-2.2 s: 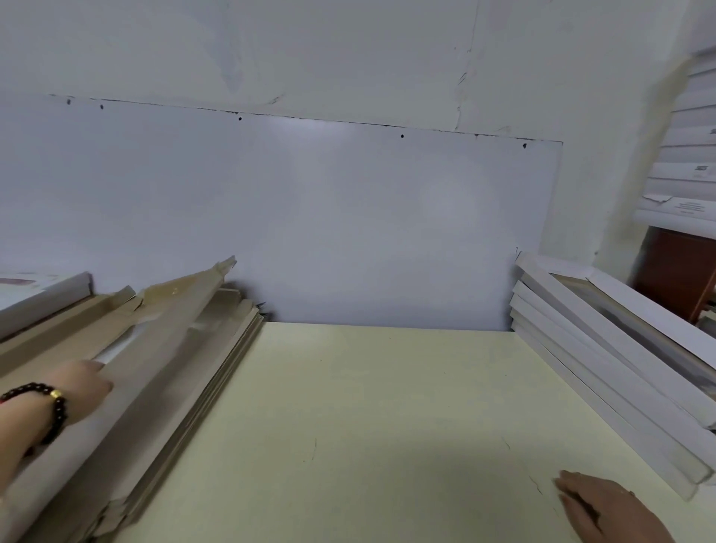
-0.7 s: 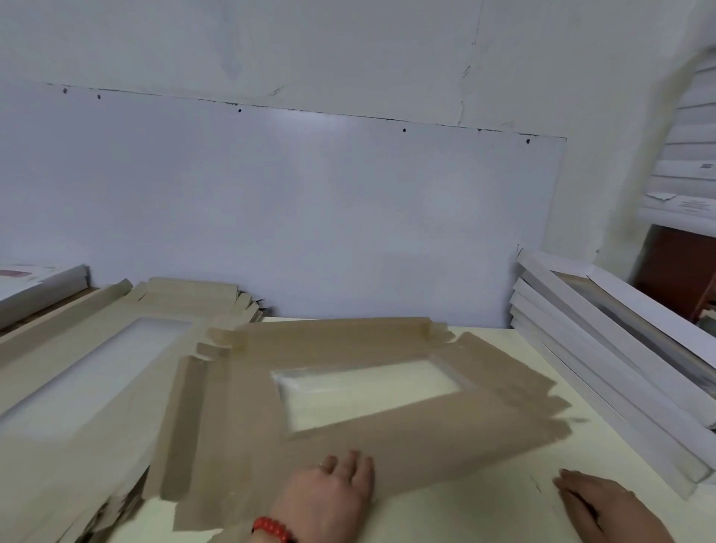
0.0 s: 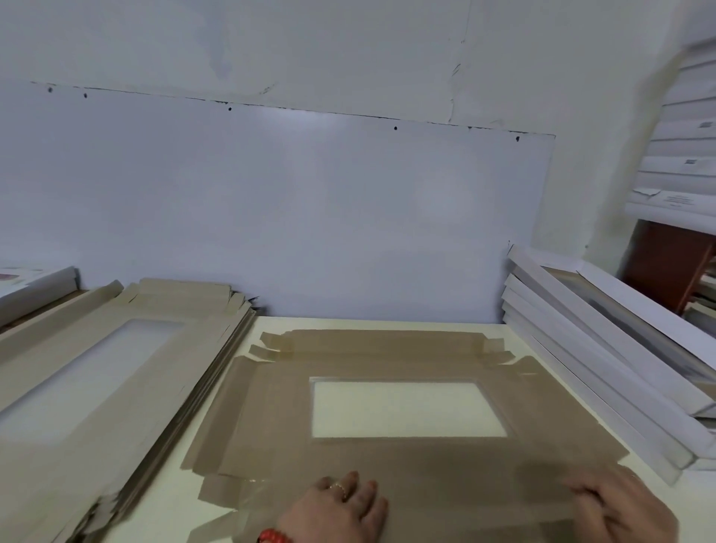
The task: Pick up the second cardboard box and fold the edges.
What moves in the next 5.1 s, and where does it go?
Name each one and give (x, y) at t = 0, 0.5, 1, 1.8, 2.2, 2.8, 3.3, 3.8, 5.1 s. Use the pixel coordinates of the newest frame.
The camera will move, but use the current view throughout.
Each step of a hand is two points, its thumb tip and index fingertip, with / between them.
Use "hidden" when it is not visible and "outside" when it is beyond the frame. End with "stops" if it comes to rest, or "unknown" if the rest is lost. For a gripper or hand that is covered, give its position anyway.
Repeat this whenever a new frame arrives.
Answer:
flat brown cardboard box with a clear window: (403, 410) (403, 407) (401, 407) (401, 408) (400, 408) (405, 440) (405, 439) (403, 440) (411, 474)
right hand: (590, 486)/(559, 491) (302, 465)/(313, 419) (387, 497)/(384, 434) (553, 449)/(580, 452) (583, 459)/(592, 430) (572, 460)/(572, 428) (391, 488)/(372, 446) (542, 446)/(541, 415) (378, 418)/(363, 389)

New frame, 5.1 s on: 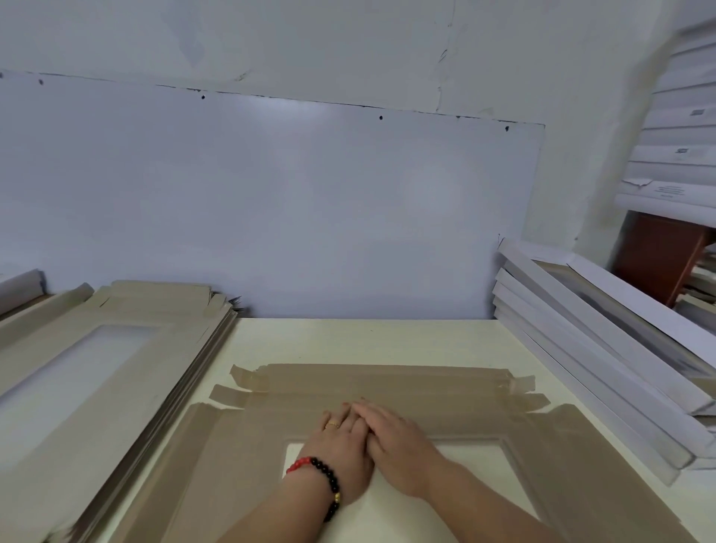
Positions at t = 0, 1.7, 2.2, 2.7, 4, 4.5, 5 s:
flat brown cardboard box with a clear window: (403, 484) hidden hidden hidden (391, 413) stops

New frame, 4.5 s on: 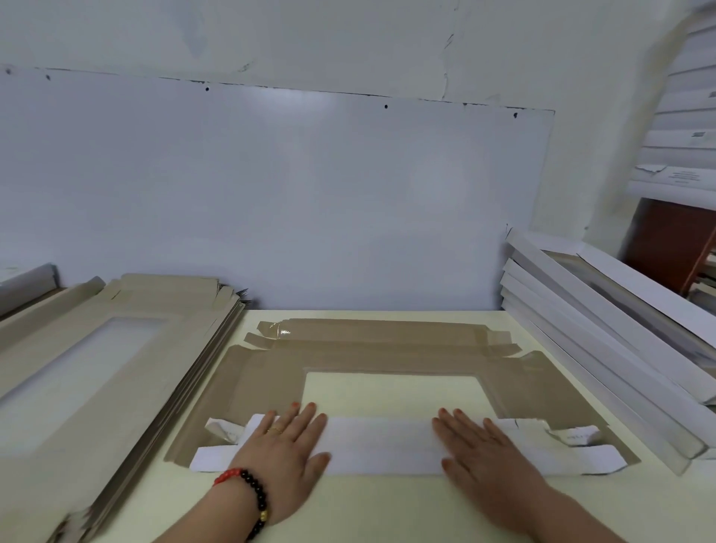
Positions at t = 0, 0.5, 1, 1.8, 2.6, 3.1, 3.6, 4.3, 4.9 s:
left hand: (325, 447)/(324, 404) (268, 447)/(262, 398) (295, 469)/(287, 390) (320, 482)/(323, 477) (274, 475)/(277, 465) (370, 447)/(352, 420) (308, 458)/(297, 412) (257, 447)/(265, 412) (397, 531)/(393, 465)
right hand: (443, 450)/(431, 406) (530, 446)/(532, 403) (498, 458)/(508, 391) outside/(454, 493) (496, 484)/(480, 427) (390, 445)/(401, 418) (448, 503)/(450, 480) (543, 446)/(541, 410) (416, 535)/(414, 477)

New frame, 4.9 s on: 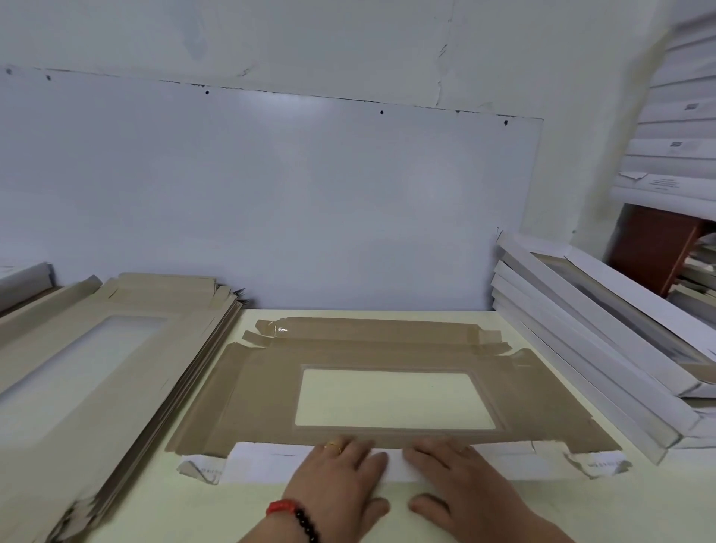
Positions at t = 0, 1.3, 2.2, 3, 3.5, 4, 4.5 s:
left hand: (391, 517)/(387, 456) (369, 462)/(369, 460) (254, 443)/(278, 427) (344, 427)/(332, 404) (344, 436)/(336, 396) (278, 428)/(280, 391) (273, 436)/(259, 429)
right hand: (410, 521)/(407, 467) (404, 496)/(401, 477) (512, 455)/(492, 439) (427, 425)/(432, 405) (408, 438)/(398, 400) (517, 429)/(514, 392) (557, 443)/(542, 444)

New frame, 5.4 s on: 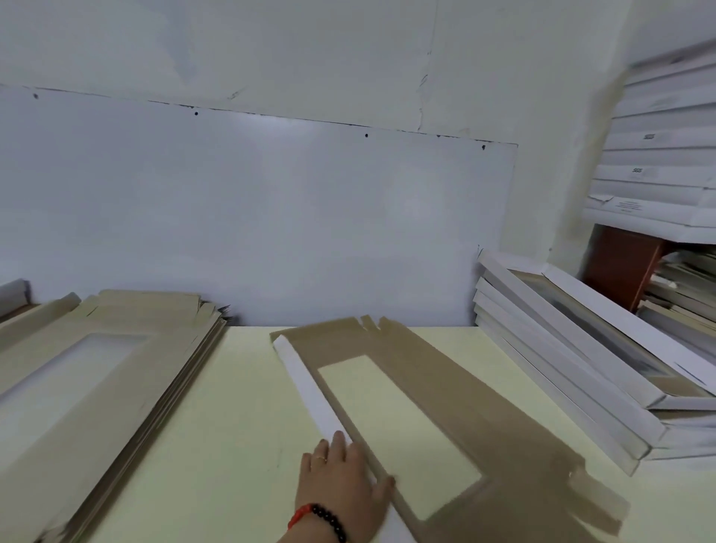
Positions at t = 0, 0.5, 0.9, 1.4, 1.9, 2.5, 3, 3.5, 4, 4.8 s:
flat brown cardboard box with a clear window: hidden hidden (383, 432) (392, 415) (386, 420) (376, 432) (368, 436) (370, 437) (371, 436) (367, 431)

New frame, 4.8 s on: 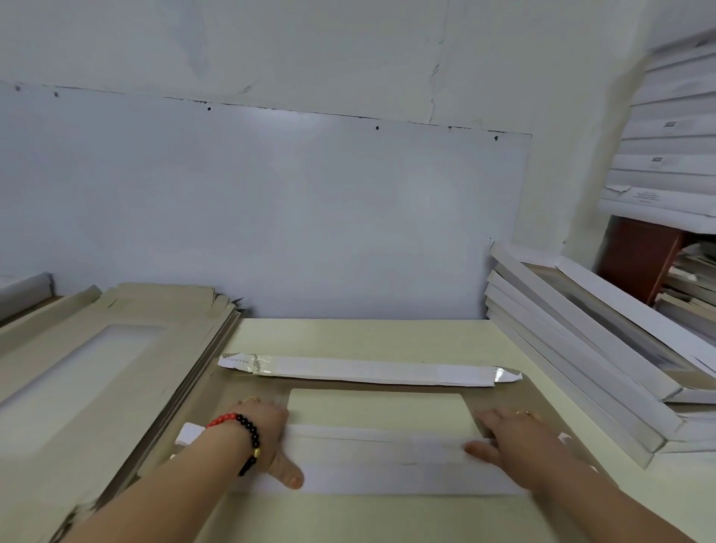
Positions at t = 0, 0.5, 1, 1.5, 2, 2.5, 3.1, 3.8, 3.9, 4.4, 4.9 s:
flat brown cardboard box with a clear window: (378, 420) (386, 405) (386, 402) (385, 402) (387, 401) (387, 399) (387, 400) (385, 399) (384, 397) (384, 415) (384, 413)
left hand: (303, 486)/(281, 426) (290, 430)/(295, 428) (363, 515)/(365, 492) (281, 453)/(275, 444) (359, 436)/(326, 429) (298, 438)/(285, 426) (246, 430)/(242, 427) (325, 516)/(320, 500) (316, 474)/(327, 462) (363, 461)/(350, 434) (325, 469)/(325, 423)
right hand: (463, 439)/(485, 435) (463, 447)/(457, 423) outside/(373, 522) (478, 472)/(481, 461) (357, 473)/(364, 449) (459, 504)/(455, 476) (535, 445)/(523, 411) (442, 514)/(435, 482) (452, 504)/(430, 477) (367, 464)/(374, 455) (422, 488)/(424, 479)

